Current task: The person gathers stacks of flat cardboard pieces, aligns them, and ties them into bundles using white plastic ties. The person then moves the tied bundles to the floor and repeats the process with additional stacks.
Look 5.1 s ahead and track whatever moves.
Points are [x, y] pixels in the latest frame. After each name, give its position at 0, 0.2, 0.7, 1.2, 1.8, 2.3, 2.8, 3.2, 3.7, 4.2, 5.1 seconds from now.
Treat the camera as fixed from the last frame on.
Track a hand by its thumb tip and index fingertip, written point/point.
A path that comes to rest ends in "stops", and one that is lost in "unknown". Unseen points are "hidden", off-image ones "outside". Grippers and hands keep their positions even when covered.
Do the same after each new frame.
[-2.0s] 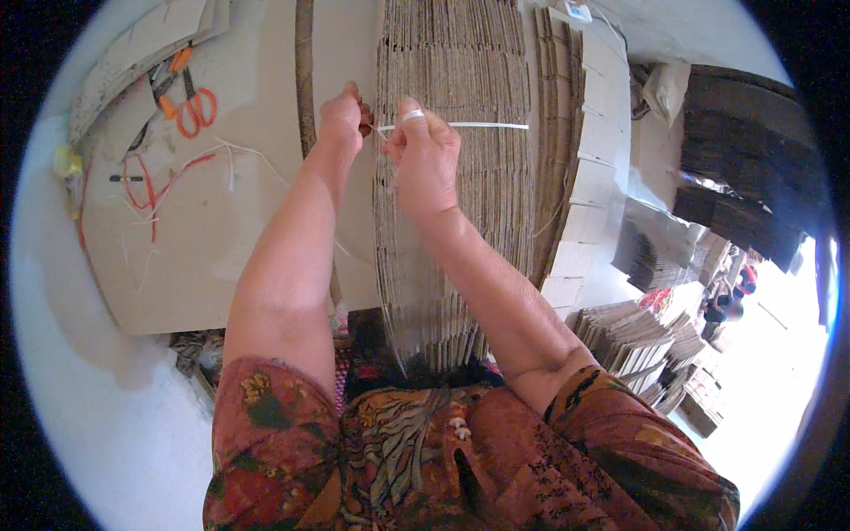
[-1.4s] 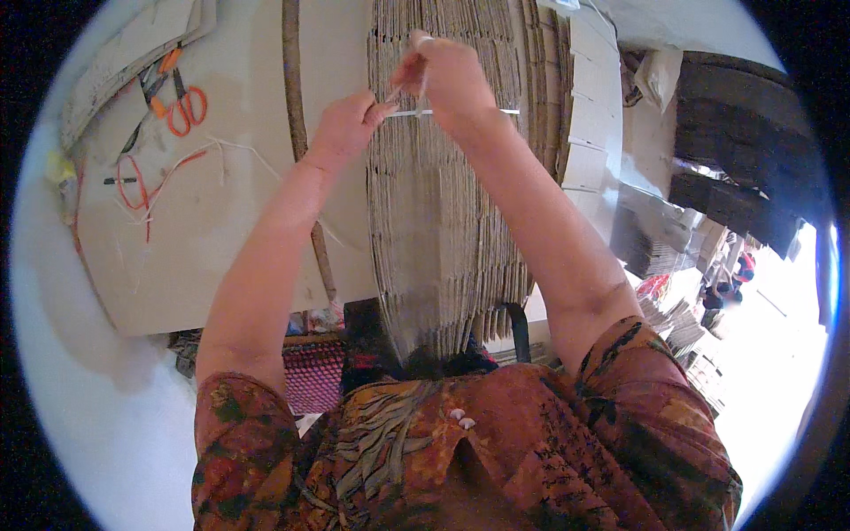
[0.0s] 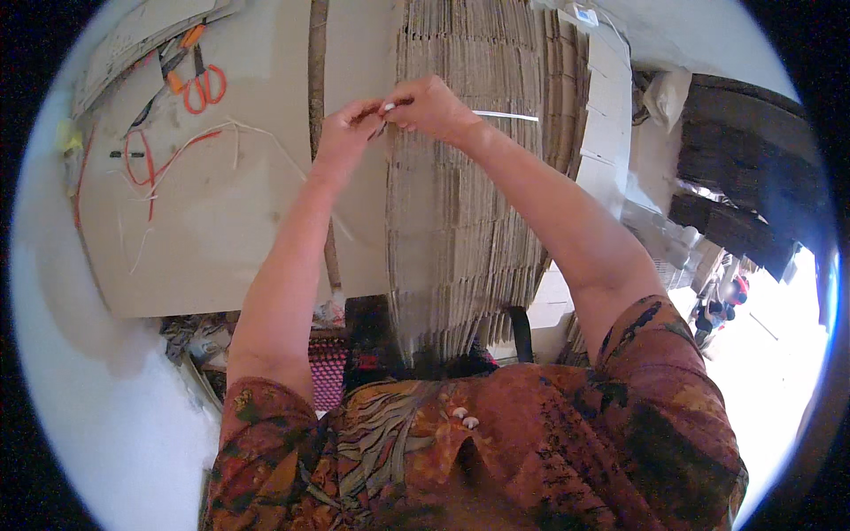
white plastic tie: [485, 114] [476, 112] [479, 111] [462, 107] stops
white plastic tie: [341, 224] [341, 224] [341, 224] [341, 224] [341, 224] [556, 186] [536, 148] [429, 203] [464, 201] [471, 204] [587, 215]
left hand: [376, 108]/[381, 107] [380, 115]/[385, 112] [377, 108]/[382, 104] [372, 102]/[371, 96] [531, 262]/[536, 243] [494, 271]/[498, 258] [511, 277]/[510, 257] [491, 298]/[490, 286] [363, 267]/[362, 255] [357, 189]/[350, 190] [372, 199]/[369, 199]
right hand: [387, 114]/[386, 114] [386, 117]/[381, 109] [397, 107]/[393, 103] [404, 136]/[408, 135] [500, 227]/[503, 231] [532, 152]/[526, 161] [535, 175]/[542, 184] [455, 216]/[453, 210] [397, 216]/[388, 212] [397, 226]/[394, 220] [620, 179]/[614, 171]

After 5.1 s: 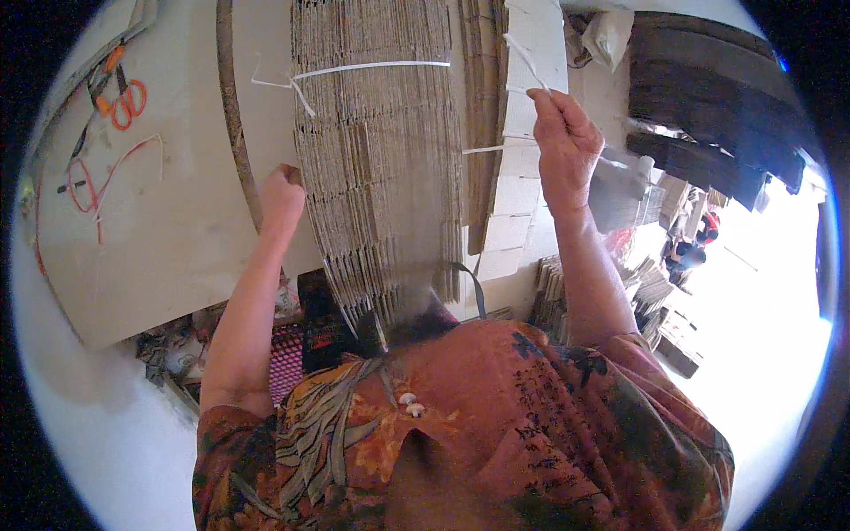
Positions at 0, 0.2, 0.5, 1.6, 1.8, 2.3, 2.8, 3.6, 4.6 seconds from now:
white plastic tie: [511, 145] [390, 101] [381, 160] [376, 161] [389, 159] [388, 160] [395, 162] [397, 158] [407, 156]
left hand: [295, 173]/[294, 173] [298, 175]/[296, 174] [303, 171]/[305, 175] [284, 179]/[289, 174] [291, 178]/[289, 178] [272, 141]/[279, 160] [286, 131]/[294, 145] [295, 154]/[305, 168] [294, 170]/[301, 165]
right hand: [536, 96]/[527, 89] [422, 134]/[409, 124] [292, 184]/[281, 179] [297, 186]/[290, 182] [326, 186]/[313, 179] [308, 138]/[309, 169] [307, 159]/[311, 184] [307, 161]/[300, 152] [302, 178]/[300, 174]

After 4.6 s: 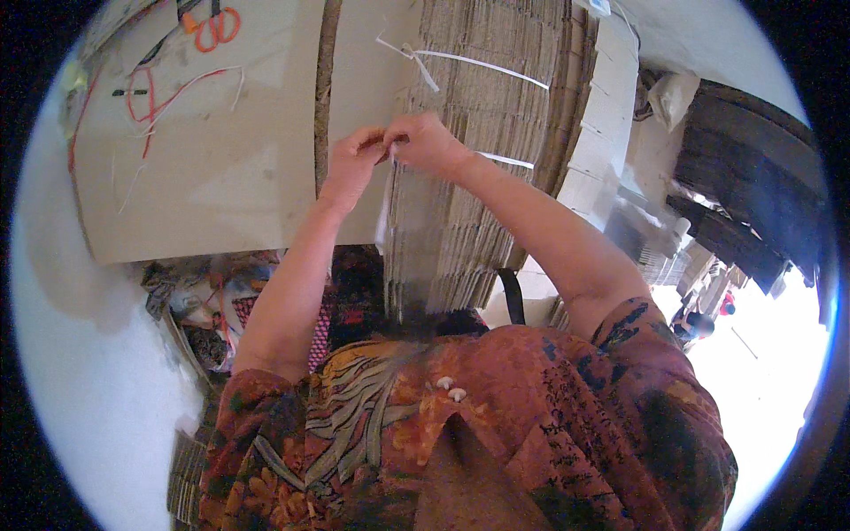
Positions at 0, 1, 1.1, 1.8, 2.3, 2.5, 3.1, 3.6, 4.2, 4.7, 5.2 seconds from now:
stack of flat cardboard pieces: [475, 119] [475, 119] [475, 119] [488, 117] [544, 134] [647, 185] [675, 392] [598, 474] [617, 438] [653, 420] [693, 364]
white plastic tie: [475, 62] [475, 62] [475, 62] [478, 65] [525, 75] [612, 121] [621, 387] [593, 457] [612, 424] [650, 413] [695, 362]
white plastic tie: [491, 157] [484, 156] [480, 156] [451, 150] [455, 192] [509, 249] [579, 409] [571, 451] [586, 416] [630, 411] [675, 360]
left hand: [381, 138]/[387, 137] [383, 139]/[382, 133] [380, 141]/[378, 134] [359, 92]/[374, 96] [370, 117]/[357, 111] [404, 159]/[367, 105] [598, 383]/[626, 340] [592, 459]/[620, 442] unknown
right hand: [388, 148]/[386, 144] [400, 144]/[409, 143] [401, 153]/[414, 155] [524, 141]/[533, 150] [542, 204]/[544, 197] [600, 294]/[614, 246] [576, 431]/[586, 413] [538, 460]/[537, 452] [578, 442]/[577, 435] [607, 416]/[606, 414] [656, 373]/[651, 372]

